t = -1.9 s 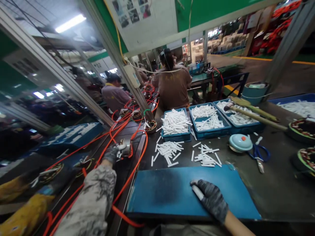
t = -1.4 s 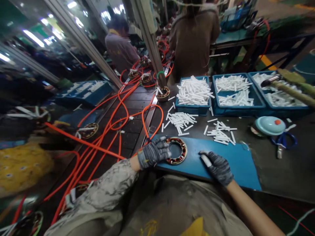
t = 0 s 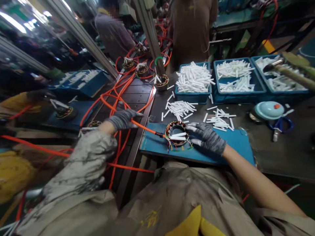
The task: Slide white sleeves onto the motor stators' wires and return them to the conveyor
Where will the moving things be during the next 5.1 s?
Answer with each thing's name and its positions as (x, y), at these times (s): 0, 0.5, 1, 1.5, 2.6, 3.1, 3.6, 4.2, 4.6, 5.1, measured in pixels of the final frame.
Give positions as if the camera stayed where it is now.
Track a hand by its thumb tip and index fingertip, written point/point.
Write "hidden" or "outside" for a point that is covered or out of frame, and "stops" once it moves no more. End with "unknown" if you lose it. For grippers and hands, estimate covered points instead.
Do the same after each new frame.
motor stator with orange cable: (177, 134) (179, 133) (177, 134) (178, 135) (180, 139) (182, 140) (179, 131) (175, 135) stops
white sleeve: hidden hidden hidden hidden hidden hidden hidden (207, 139) (202, 142) (186, 140)
left hand: (150, 126)/(149, 118) (183, 135)/(178, 134) (179, 134)/(177, 136) (183, 133)/(187, 119) (181, 139)/(186, 125) (186, 140)/(187, 135) (176, 150)/(177, 123) (181, 148)/(178, 131) (180, 144)/(180, 140) (187, 141)/(180, 136)
right hand: (192, 138)/(185, 128) (187, 134)/(180, 129) (179, 134)/(178, 133) (199, 140)/(196, 133) (184, 137)/(178, 138) (191, 132)/(188, 129) (204, 118)/(202, 117) (205, 137)/(202, 136) (200, 141)/(197, 141) (195, 142)/(191, 137)

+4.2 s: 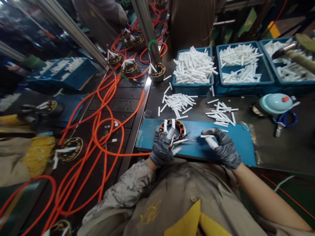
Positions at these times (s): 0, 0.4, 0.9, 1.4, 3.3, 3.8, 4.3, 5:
motor stator with orange cable: (173, 132) (173, 131) (174, 129) (177, 127) (173, 129) (170, 129) (168, 131) (159, 129)
white sleeve: (207, 136) (202, 140) (185, 138) (184, 134) (183, 141) (183, 141) (180, 137) (177, 132)
left hand: (179, 146)/(176, 128) (178, 142)/(178, 138) (186, 139)/(179, 133) (186, 141)/(181, 131) (174, 143)/(180, 138) (175, 143)/(181, 135) (178, 142)/(181, 133) (167, 140)/(165, 126)
right hand: (205, 135)/(202, 133) (200, 139)/(196, 138) (195, 140)/(190, 135) (188, 130)/(187, 129) (189, 142)/(186, 142) (185, 134)/(182, 150) (181, 133)/(180, 147) (209, 138)/(206, 137)

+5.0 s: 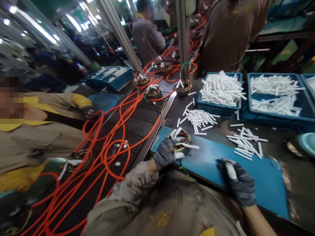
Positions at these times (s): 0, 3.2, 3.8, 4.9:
motor stator with orange cable: (180, 140) (116, 149) stops
motor stator with orange cable: (153, 92) (171, 145) stops
left hand: (182, 152)/(181, 138) (175, 142)/(171, 138) (173, 142)/(169, 142) (176, 145)/(178, 139)
right hand: (227, 163)/(223, 160) (178, 144)/(177, 140) (172, 142)/(177, 140) (178, 154)/(175, 149)

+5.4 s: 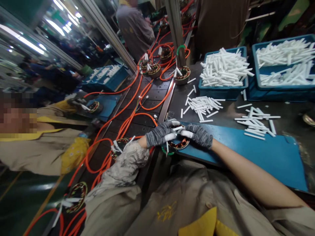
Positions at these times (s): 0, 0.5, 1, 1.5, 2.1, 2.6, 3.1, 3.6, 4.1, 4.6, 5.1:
motor stator with orange cable: (179, 138) (180, 133) (183, 130) (180, 126) (183, 123) (182, 125) (181, 123) (181, 122) (175, 126) (138, 129) (124, 124)
white sleeve: hidden hidden hidden hidden hidden hidden (204, 130) (186, 134) hidden hidden hidden
left hand: (174, 135)/(181, 128) (178, 136)/(182, 129) (168, 143)/(174, 128) (179, 138)/(176, 123) (182, 141)/(184, 130) (184, 137)/(182, 124) (183, 137)/(181, 125) (183, 137)/(182, 127) (182, 140)/(183, 126) (145, 128)/(140, 120) (139, 121)/(127, 115)
right hand: (180, 132)/(175, 133) (179, 135)/(179, 134) (188, 152)/(184, 151) (186, 146)/(190, 138) (190, 133)/(192, 142) (206, 122)/(205, 120) (202, 135)/(197, 131) (188, 128)/(185, 140) (188, 129)/(186, 129) (213, 151)/(207, 142) unknown

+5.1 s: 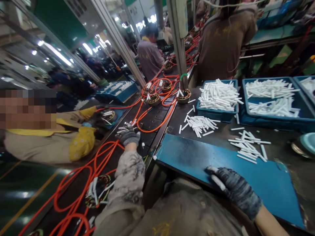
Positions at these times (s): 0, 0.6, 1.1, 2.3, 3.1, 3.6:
motor stator with orange cable: (128, 133) (127, 147) stops
motor stator with orange cable: (153, 100) (153, 100) (149, 100) (197, 158) stops
left hand: (141, 132)/(131, 125) (144, 137)/(147, 130) (158, 107)/(154, 99) (189, 143)/(201, 134) (192, 140)/(193, 133) (200, 151)/(198, 147)

